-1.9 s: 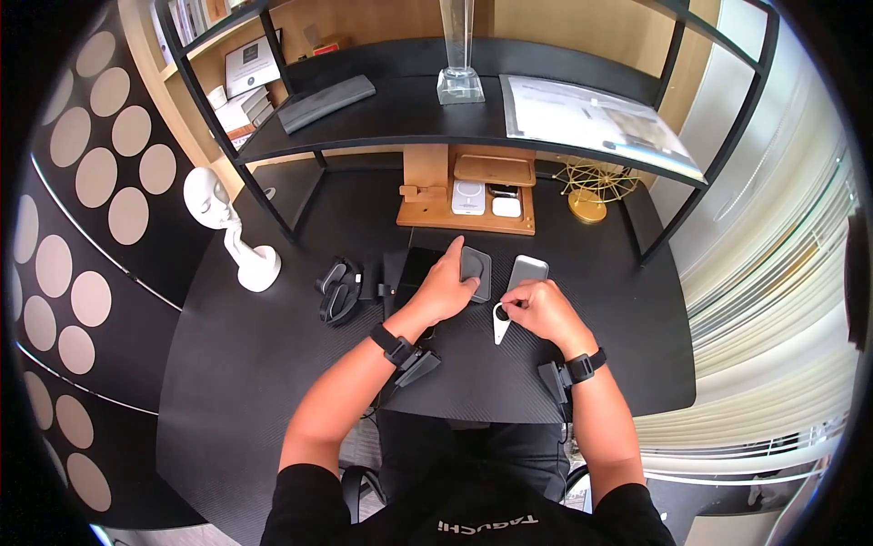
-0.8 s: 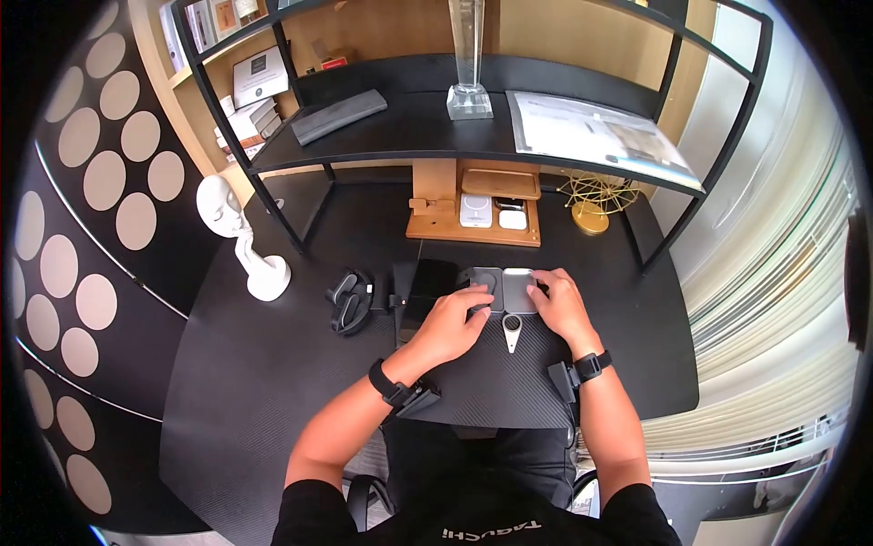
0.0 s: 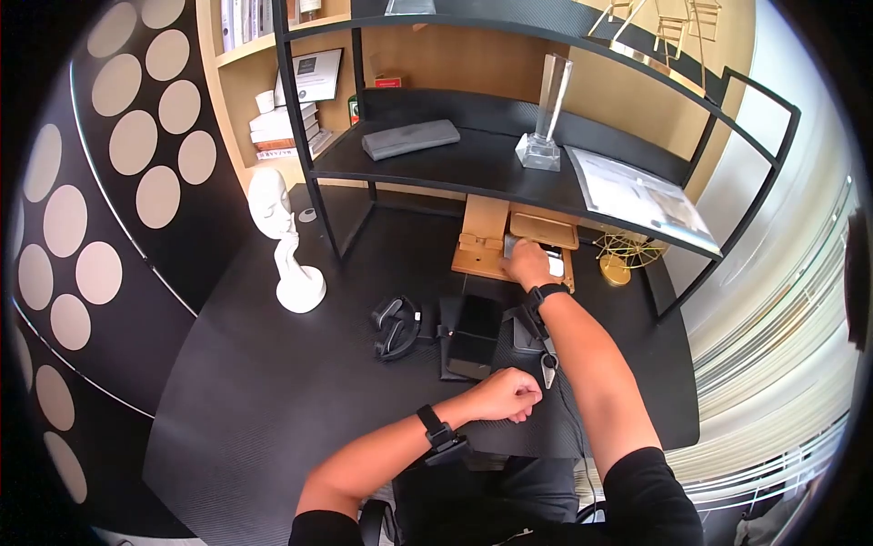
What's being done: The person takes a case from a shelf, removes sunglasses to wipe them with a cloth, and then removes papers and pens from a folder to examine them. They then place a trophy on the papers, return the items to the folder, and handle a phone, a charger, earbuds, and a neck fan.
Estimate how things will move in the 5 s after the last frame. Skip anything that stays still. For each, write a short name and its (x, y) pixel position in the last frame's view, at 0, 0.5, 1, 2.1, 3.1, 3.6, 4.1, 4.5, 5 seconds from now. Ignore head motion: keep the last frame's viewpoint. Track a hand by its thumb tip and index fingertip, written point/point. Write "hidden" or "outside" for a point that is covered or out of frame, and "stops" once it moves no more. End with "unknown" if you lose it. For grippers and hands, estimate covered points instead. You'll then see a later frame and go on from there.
white MagSafe battery pack: (513, 247) (537, 271) (605, 319) hidden (611, 331) stops
white AirPods case: (555, 266) (555, 266) (555, 266) (551, 267) (553, 364) (548, 364) (548, 365) (551, 367) (550, 374)
left hand: (539, 396)/(537, 402) (540, 389)/(541, 393) (546, 384)/(552, 388) (541, 385)/(550, 389) (544, 377)/(548, 364) (540, 374)/(546, 362) (540, 374)/(545, 363) (542, 379)/(544, 367) (545, 384)/(547, 372)
right hand: (501, 262)/(519, 250) (541, 286)/(561, 275) (603, 335)/(620, 326) (551, 278)/(562, 263) (564, 363)/(553, 337) (562, 365)/(557, 352) (577, 357)/(573, 351) (559, 364)/(561, 350) (562, 373)/(555, 361)

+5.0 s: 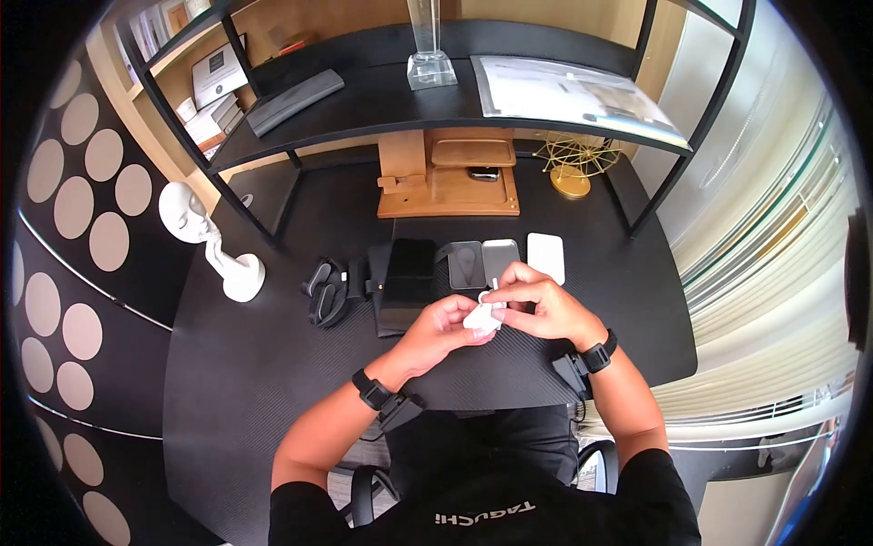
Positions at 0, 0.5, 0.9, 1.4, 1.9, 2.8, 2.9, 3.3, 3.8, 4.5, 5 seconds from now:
white AirPods case: (482, 318) (485, 312) (487, 311) (486, 311) (486, 311) (506, 314) (548, 297) (575, 278) hidden hidden hidden
white earbud: (495, 284) (524, 270) (574, 258) (569, 247) stops
white earbud: hidden (549, 253) (571, 251) (590, 250) stops
dark metallic earbud case: (483, 173) (483, 173) (483, 173) (483, 173) (483, 173) (483, 173) (483, 173) (483, 173) (483, 173) (480, 178) (469, 195)
right hand: (500, 314)/(486, 301) (535, 269)/(532, 259) (575, 247)/(578, 250) (582, 243)/(585, 243) (596, 234)/(595, 226) (524, 316)/(516, 295) (559, 296)/(548, 277) (581, 275)/(577, 265) (496, 226)/(494, 200) (462, 203)/(466, 179) (479, 207)/(477, 188)

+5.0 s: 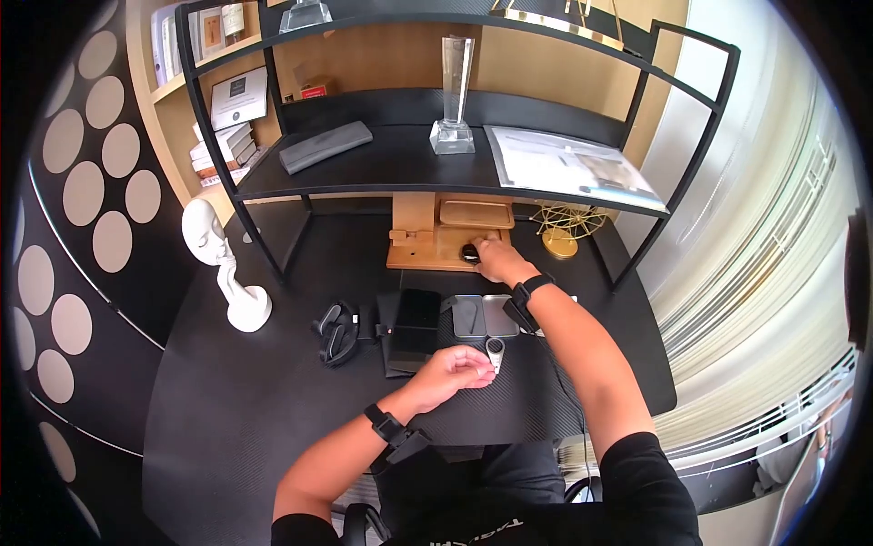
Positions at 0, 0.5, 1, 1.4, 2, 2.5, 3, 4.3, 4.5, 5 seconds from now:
dark metallic earbud case: (471, 253) (489, 328) (487, 357) (490, 366) (498, 363) (529, 369) (533, 364) (525, 366) stops
pair of metallic earbuds: hidden hidden hidden (532, 314) (546, 349) (551, 363) stops
gold Ferris wheel ornament: (567, 224) (567, 224) (567, 224) (567, 224) (567, 224) (567, 224) (567, 224) (605, 264) (635, 287) (646, 292)
left hand: (483, 368)/(489, 364) (476, 353)/(491, 344) (486, 372)/(487, 352) (487, 380)/(487, 357) (501, 375)/(504, 345) (539, 382)/(527, 357) (542, 373)/(530, 352) (466, 369)/(473, 366) (460, 365)/(467, 363) (465, 372)/(471, 373)
right hand: (481, 264)/(479, 247) (506, 344)/(487, 309) (500, 371)/(487, 343) (538, 317)/(522, 310) (550, 362)/(546, 343) (559, 375)/(555, 358) (587, 247)/(600, 228) (621, 283)/(626, 280) (656, 299)/(657, 300) (672, 304)/(671, 307)

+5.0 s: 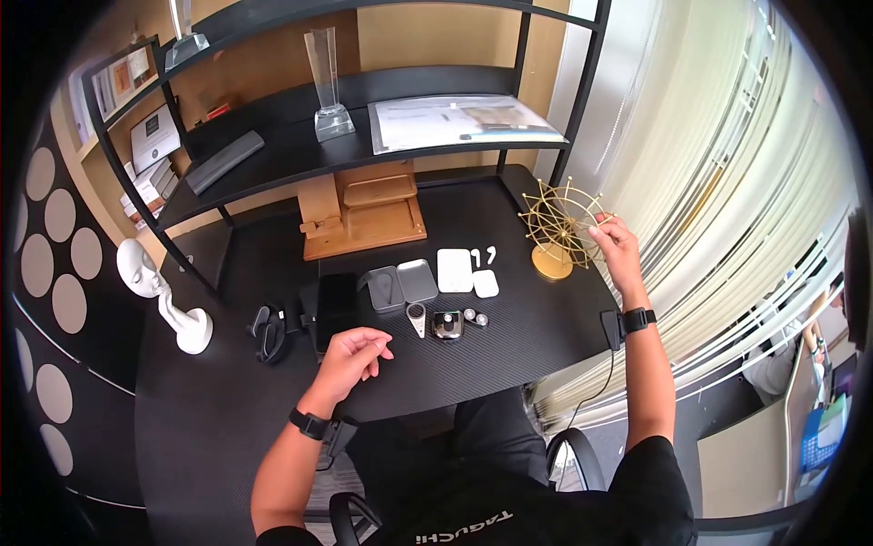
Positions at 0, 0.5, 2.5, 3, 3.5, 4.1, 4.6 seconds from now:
white MagSafe battery pack: (454, 270) (454, 270) (454, 270) (454, 270) (450, 266) (380, 311) (400, 323)
left hand: (383, 341)/(391, 341) (384, 346)/(392, 345) (376, 344)/(383, 349) (376, 344)/(384, 349) (379, 342)/(386, 347) (366, 306)/(386, 294) (408, 339)/(409, 320)
right hand: (592, 232)/(592, 235) (600, 234)/(603, 233) (493, 276)/(491, 282) (472, 286)/(474, 257) (457, 294)/(446, 236) (396, 314)/(385, 254) (398, 304)/(396, 293)

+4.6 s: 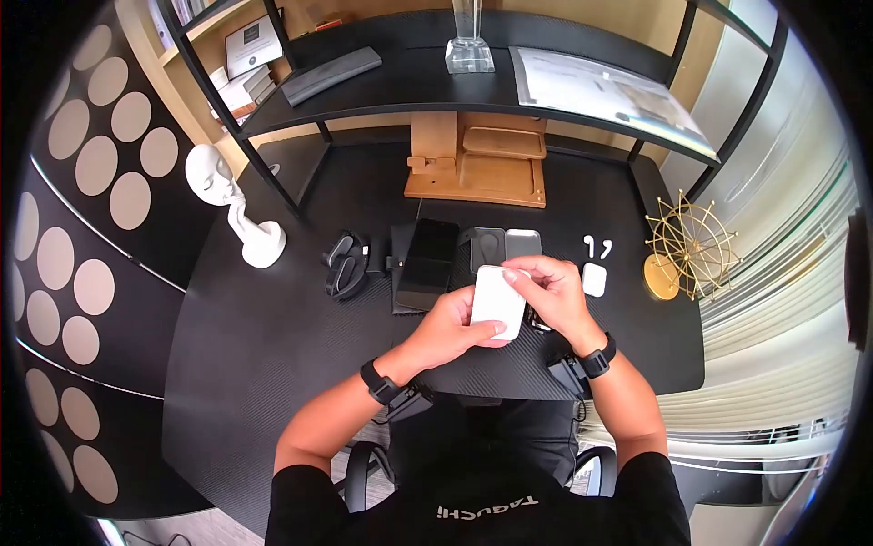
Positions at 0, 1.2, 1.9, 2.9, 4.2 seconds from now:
white MagSafe battery pack: (498, 302) (496, 287) (497, 287) (509, 296) (504, 280)
left hand: (502, 324)/(509, 302) (461, 267)/(503, 281) (468, 271)/(504, 280) (488, 301)/(505, 299) (466, 270)/(502, 282)
right hand: (504, 282)/(504, 268) (508, 273)/(509, 269) (519, 258)/(525, 281) (532, 253)/(523, 265) (524, 250)/(514, 261)

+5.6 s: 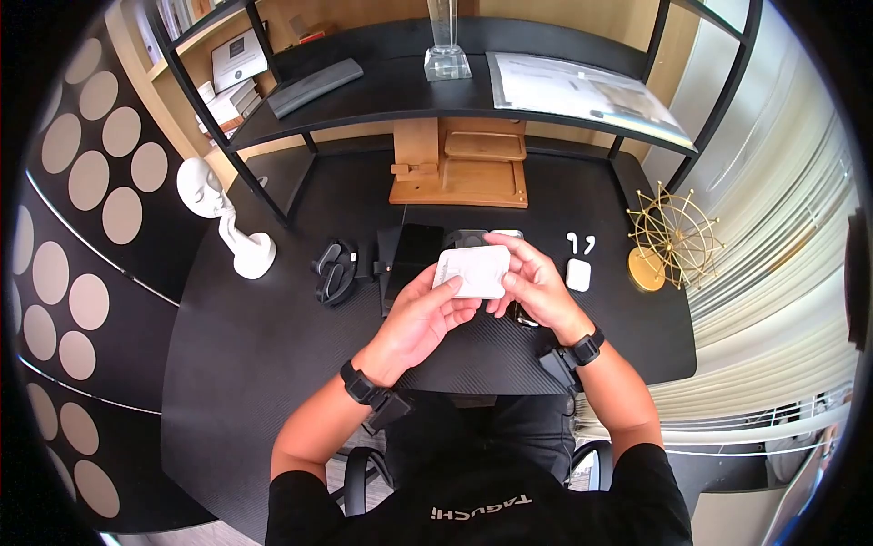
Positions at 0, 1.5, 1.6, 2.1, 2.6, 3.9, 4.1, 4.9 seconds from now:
white MagSafe battery pack: (472, 272) (476, 141) (475, 140) (478, 140) (478, 139) (489, 140) stops
left hand: (452, 276)/(461, 262) (475, 318)/(485, 316) stops
right hand: (501, 275)/(489, 234) (481, 156)/(476, 134) (482, 155)/(477, 134) (485, 152)/(480, 138) (484, 150)/(480, 137) (577, 239)/(580, 235) (565, 244)/(568, 237) (576, 248)/(583, 237)

